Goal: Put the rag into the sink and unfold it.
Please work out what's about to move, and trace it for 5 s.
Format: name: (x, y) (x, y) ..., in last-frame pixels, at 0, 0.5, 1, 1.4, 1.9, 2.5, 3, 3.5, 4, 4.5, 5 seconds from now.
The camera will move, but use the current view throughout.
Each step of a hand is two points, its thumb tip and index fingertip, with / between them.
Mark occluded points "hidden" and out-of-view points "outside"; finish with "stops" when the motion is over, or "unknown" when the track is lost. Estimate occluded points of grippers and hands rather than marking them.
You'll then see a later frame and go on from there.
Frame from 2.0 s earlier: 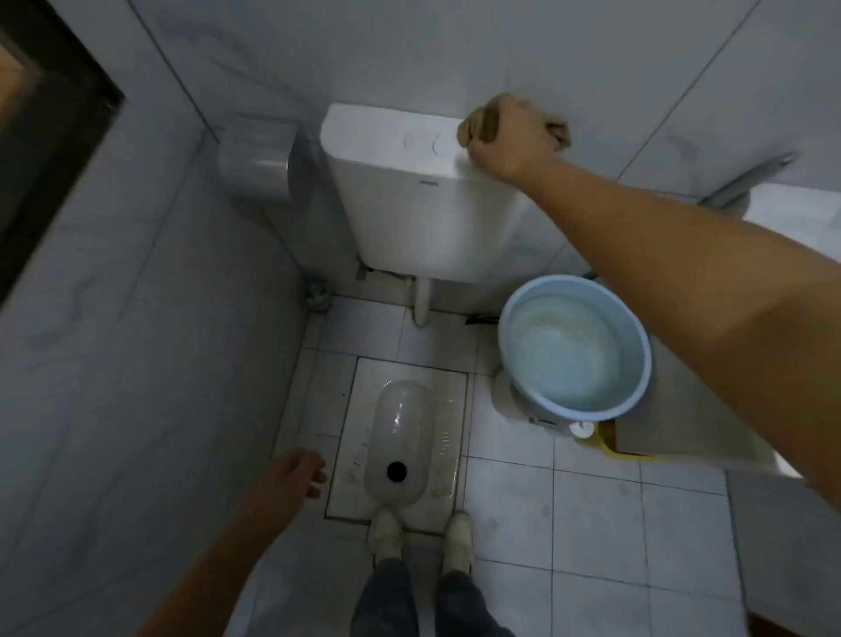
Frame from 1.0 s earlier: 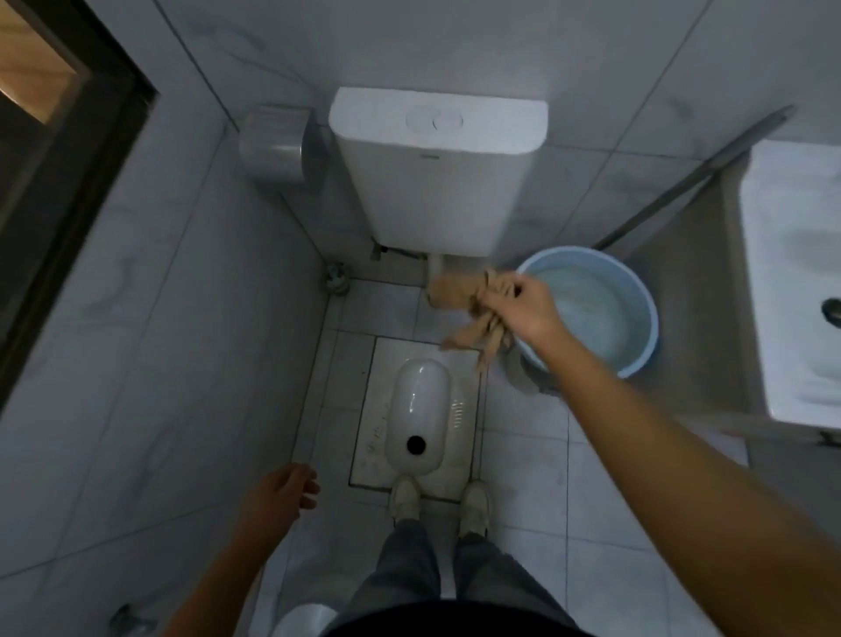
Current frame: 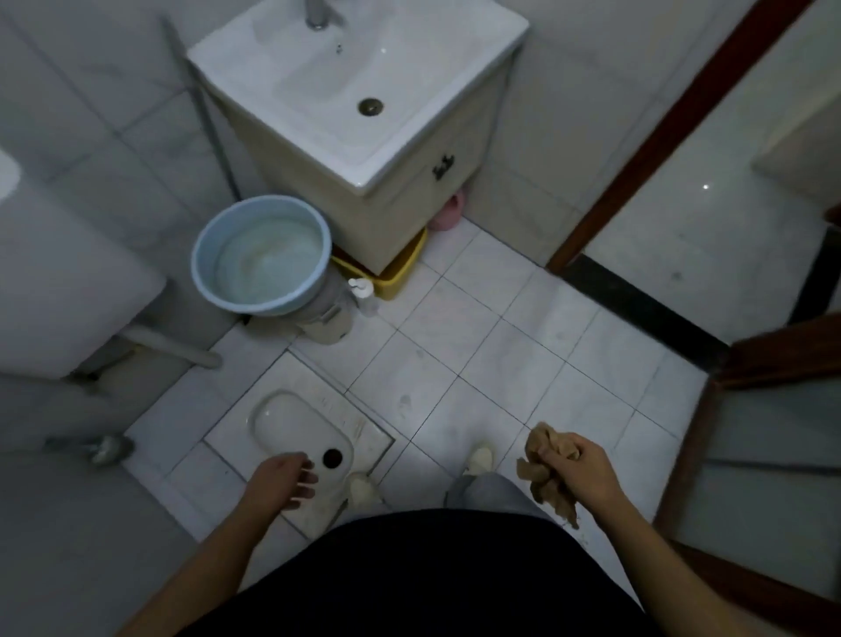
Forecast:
brown rag: (548, 470) (623, 389) (658, 292) (642, 186) (533, 102) outside (394, 81) (398, 105) (401, 112) (386, 23) outside
left hand: (305, 456)/(315, 472) (385, 393)/(390, 411) (456, 254)/(455, 273) (485, 177)/(489, 190) (434, 216)/(443, 229) (379, 64)/(391, 76) (364, 94)/(374, 104) (370, 103)/(368, 112) (365, 108)/(366, 112) (335, 31)/(330, 26) outside
right hand: (537, 449)/(547, 460) (615, 373)/(618, 381) (647, 274)/(651, 298) (634, 168)/(636, 200) (533, 95)/(537, 99) outside (409, 80)/(410, 89) (403, 88)/(400, 90) (398, 101)/(401, 100) (395, 10)/(407, 1) outside

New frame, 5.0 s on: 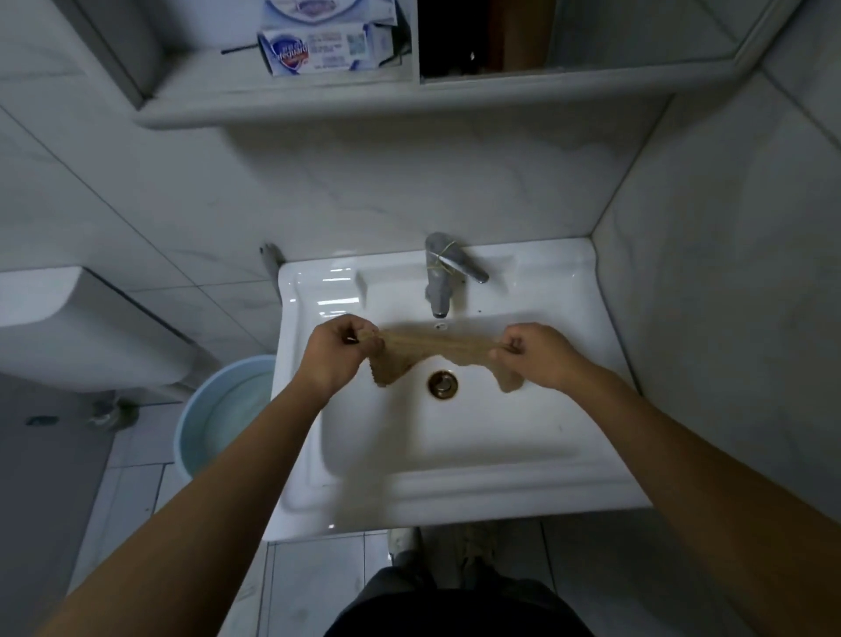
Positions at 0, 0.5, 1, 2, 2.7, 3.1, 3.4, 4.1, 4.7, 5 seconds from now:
brown rag: (440, 349) (434, 399) (447, 319) (445, 400) (442, 406) (418, 399) (388, 392) (403, 401) (454, 421) (460, 421)
left hand: (377, 343)/(375, 340) (360, 408)/(358, 404) (349, 309)/(347, 305) (385, 382)/(380, 376) (376, 403)/(372, 395) (358, 406)/(363, 406) (354, 415)/(357, 416) (357, 427)/(360, 423) (359, 432)/(362, 425) (362, 436)/(365, 432)
right hand: (492, 354)/(511, 360) (505, 411)/(517, 418) (540, 290)/(542, 287) (504, 378)/(501, 374) (488, 407)/(500, 406) (456, 392)/(455, 387) (394, 406)/(391, 401) (426, 407)/(434, 411) (464, 414)/(470, 409) (478, 420)/(484, 415)

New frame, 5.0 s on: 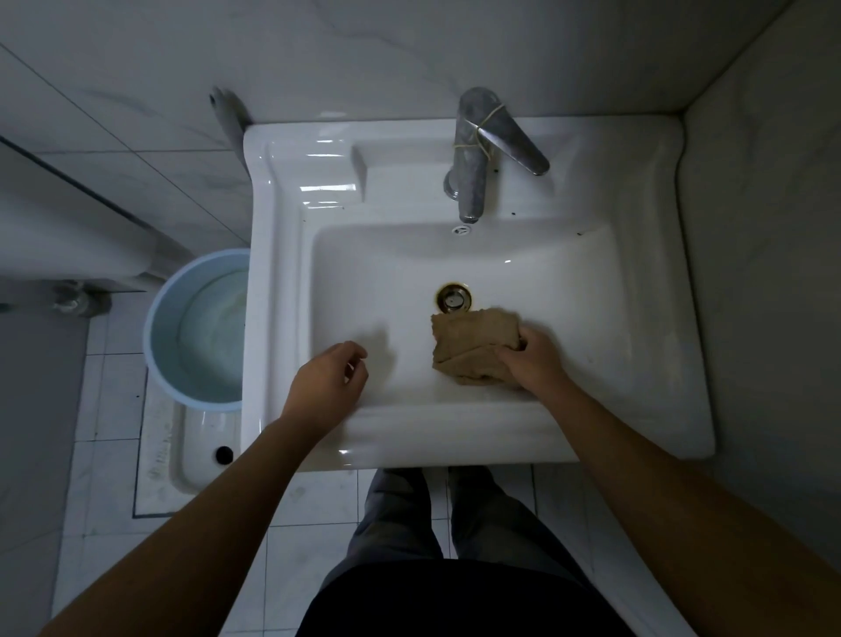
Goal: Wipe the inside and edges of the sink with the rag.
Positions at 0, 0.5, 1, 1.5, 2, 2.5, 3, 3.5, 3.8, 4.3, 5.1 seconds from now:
brown rag: (474, 345) (526, 315) (469, 297) (394, 271) (330, 216) (308, 273) (479, 307) (534, 186) (569, 188) (523, 227) (541, 260)
left hand: (360, 363)/(364, 356) (360, 357)/(361, 348) (307, 323)/(300, 302) (295, 328)/(284, 296) (290, 325)/(284, 295) (289, 323)/(277, 289) (294, 331)/(280, 299) (417, 261)/(407, 219) (430, 253)/(419, 211) (435, 252)/(421, 208) (445, 255)/(426, 218)
right hand: (496, 347)/(502, 340) (535, 315)/(531, 312) (481, 292)/(480, 294) (396, 265)/(399, 237) (334, 238)/(343, 195) (321, 273)/(308, 258) (486, 298)/(488, 286) (531, 178)/(545, 158) (510, 189)/(514, 162) (541, 248)/(531, 221) (557, 280)/(545, 259)

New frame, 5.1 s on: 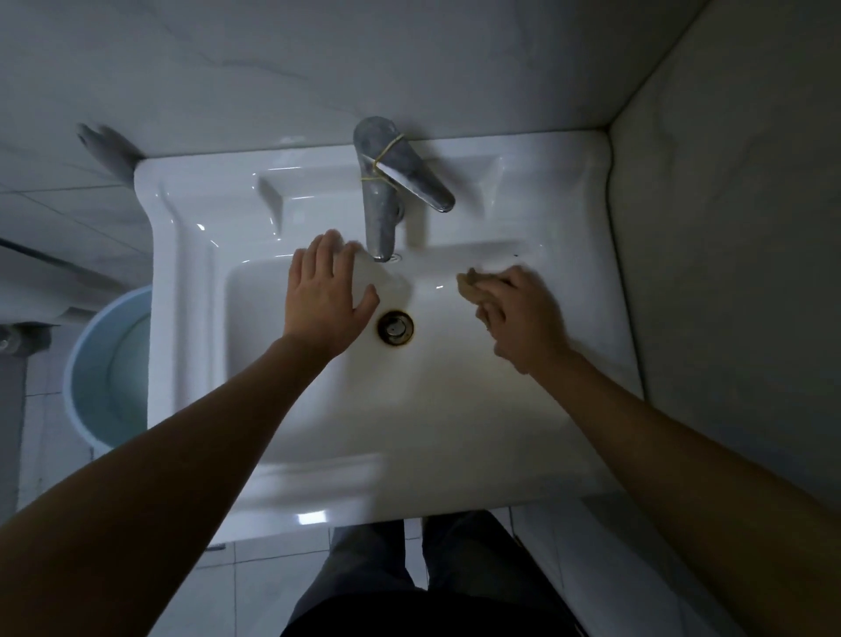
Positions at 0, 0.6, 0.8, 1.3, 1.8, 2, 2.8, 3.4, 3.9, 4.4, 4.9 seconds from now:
brown rag: (476, 288) (507, 250) (514, 266) (548, 404) (574, 390) (558, 314) (574, 437) (377, 472) (608, 447) (512, 440) (511, 435)
left hand: (370, 289)/(349, 250) (409, 447)/(396, 429) (407, 448)/(393, 436) (412, 460)/(398, 454) (421, 473)/(406, 457) (419, 473)/(405, 458) (414, 477)/(399, 458) (335, 499)/(326, 470) stops
right hand: (492, 308)/(480, 285) (541, 280)/(518, 255) (542, 290)/(535, 274) (563, 432)/(559, 410) (592, 406)/(589, 377) (586, 345)/(580, 320) (593, 462)/(589, 432) (391, 507)/(389, 476) (615, 457)/(627, 435) (526, 472)/(529, 441) (535, 470)/(532, 434)

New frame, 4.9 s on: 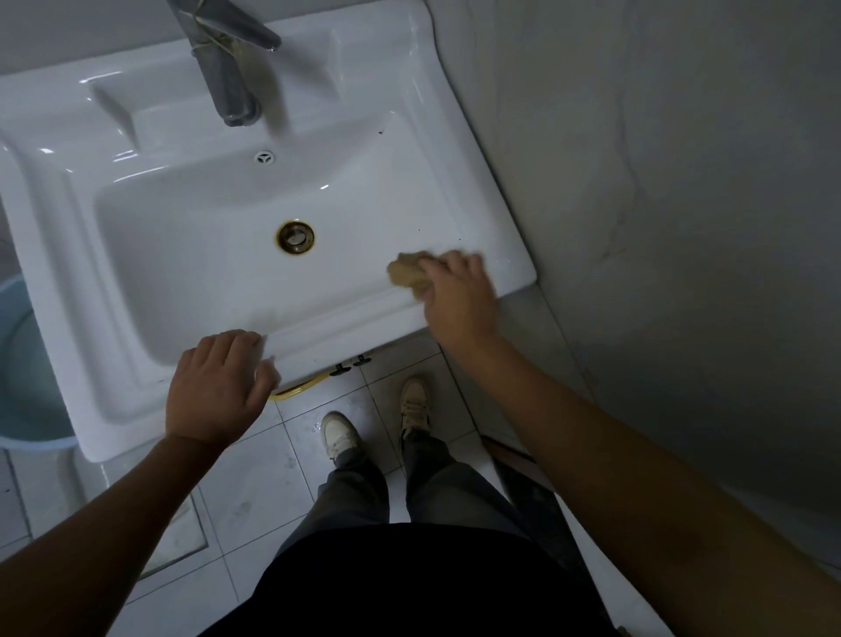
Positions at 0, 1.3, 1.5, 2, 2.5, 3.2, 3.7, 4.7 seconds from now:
brown rag: (410, 272) (469, 267) (502, 262) (509, 250) (377, 296) (116, 390) (73, 313) (140, 130)
left hand: (268, 363)/(254, 350) (267, 363)/(254, 352) (267, 364)/(254, 353) (269, 364)/(254, 350) (229, 383)/(216, 360) (85, 437)/(58, 414) (50, 369)/(31, 353) (97, 317)/(75, 292)
right hand: (436, 292)/(428, 267) (485, 260)/(481, 256) (517, 267)/(522, 251) (509, 280)/(516, 255) (386, 336)/(382, 306) (156, 399)/(134, 386) (117, 337)/(95, 317) (154, 160)/(140, 130)

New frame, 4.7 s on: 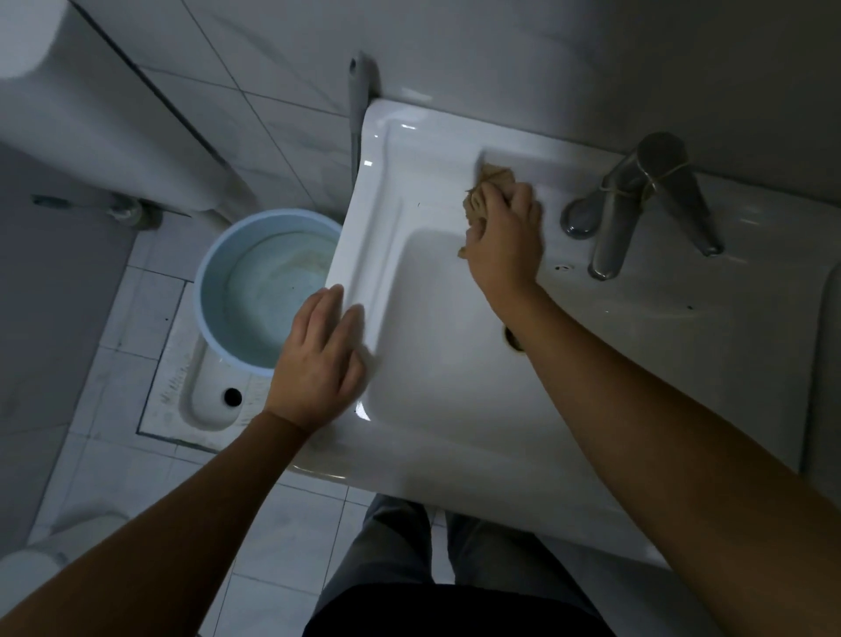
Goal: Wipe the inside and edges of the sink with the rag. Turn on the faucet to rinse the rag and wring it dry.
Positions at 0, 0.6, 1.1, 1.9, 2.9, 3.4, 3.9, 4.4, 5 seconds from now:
brown rag: (485, 200) (394, 187) (455, 252) (385, 226) (448, 463) (567, 481) (612, 496) (654, 381) (635, 365)
left hand: (356, 348)/(352, 312) (355, 348)/(350, 311) (354, 351)/(350, 313) (357, 345)/(352, 312) (318, 458)/(317, 418) (358, 462)/(349, 425) (468, 438)/(457, 412) (714, 267)/(699, 195) (723, 231)/(678, 181)
right hand: (477, 230)/(483, 198) (419, 237)/(401, 200) (479, 283)/(468, 255) (401, 270)/(388, 227) (469, 476)/(447, 471) (561, 491)/(566, 485) (604, 473)/(600, 476) (654, 371)/(641, 370) (637, 356)/(624, 354)

